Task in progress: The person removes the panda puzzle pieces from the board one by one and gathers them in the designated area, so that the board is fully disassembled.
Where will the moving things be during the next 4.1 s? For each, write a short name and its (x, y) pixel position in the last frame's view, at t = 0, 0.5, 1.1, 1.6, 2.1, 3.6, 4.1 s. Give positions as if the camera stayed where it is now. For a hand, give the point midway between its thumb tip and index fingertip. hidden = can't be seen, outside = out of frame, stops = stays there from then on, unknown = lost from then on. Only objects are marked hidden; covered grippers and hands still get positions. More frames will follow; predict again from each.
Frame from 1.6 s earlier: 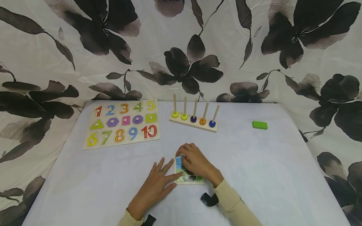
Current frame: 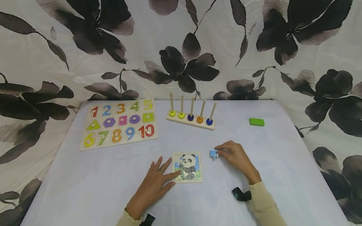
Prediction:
right hand: (210, 150) (212, 153) (188, 156) (177, 159) (178, 158) (181, 158) (182, 156)

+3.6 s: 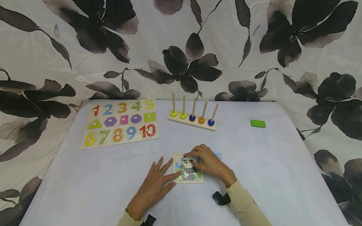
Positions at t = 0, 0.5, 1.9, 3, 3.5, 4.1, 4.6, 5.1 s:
panda face puzzle piece: (188, 160) (188, 160) (191, 157) (232, 156) stops
right hand: (183, 159) (183, 157) (189, 156) (229, 155) (228, 155) (229, 154) (229, 154) (213, 148)

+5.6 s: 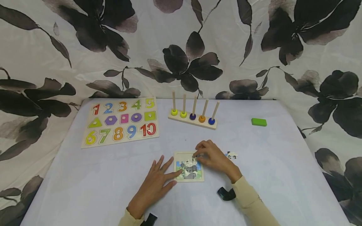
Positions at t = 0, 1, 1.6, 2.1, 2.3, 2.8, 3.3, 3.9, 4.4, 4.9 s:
panda ear and sky corner puzzle piece: (196, 159) (196, 158) (197, 158) (197, 158) (197, 158) (225, 148) (249, 154) (247, 156) stops
right hand: (190, 157) (190, 160) (191, 156) (191, 157) (192, 156) (220, 147) (244, 153) (241, 154) (235, 150) (187, 156)

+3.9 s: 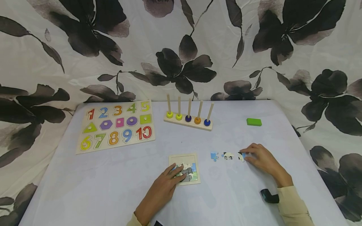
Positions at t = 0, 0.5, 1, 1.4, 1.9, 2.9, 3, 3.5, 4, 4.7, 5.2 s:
left hand: (176, 178) (176, 178) (175, 183) (176, 187) (177, 186) (180, 188) stops
right hand: (237, 155) (231, 150) (183, 158) (172, 166) (171, 167) (172, 166) (172, 166) (172, 165) (172, 167) stops

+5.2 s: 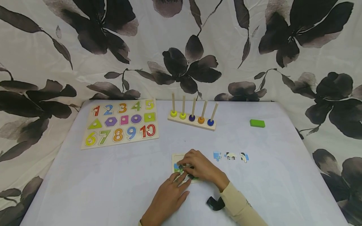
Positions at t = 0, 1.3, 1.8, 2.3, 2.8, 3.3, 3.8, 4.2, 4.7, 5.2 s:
bamboo and panda paw puzzle piece: (179, 168) (218, 167) (219, 169) stops
right hand: (175, 166) (214, 164) (215, 166) (213, 164) (186, 161) (183, 163) (184, 163) (184, 161) stops

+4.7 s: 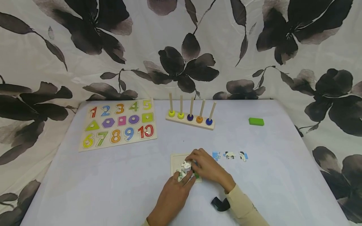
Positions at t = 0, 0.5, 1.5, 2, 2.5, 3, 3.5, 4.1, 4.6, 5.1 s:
panda chin and chest puzzle piece: (186, 166) (186, 166) (185, 166) (186, 167) (201, 159) (233, 164) (234, 168) (234, 168) (234, 168) hidden
right hand: (183, 161) (181, 160) (181, 162) (181, 162) (197, 155) (229, 161) (231, 165) (229, 166) (229, 165) (200, 159)

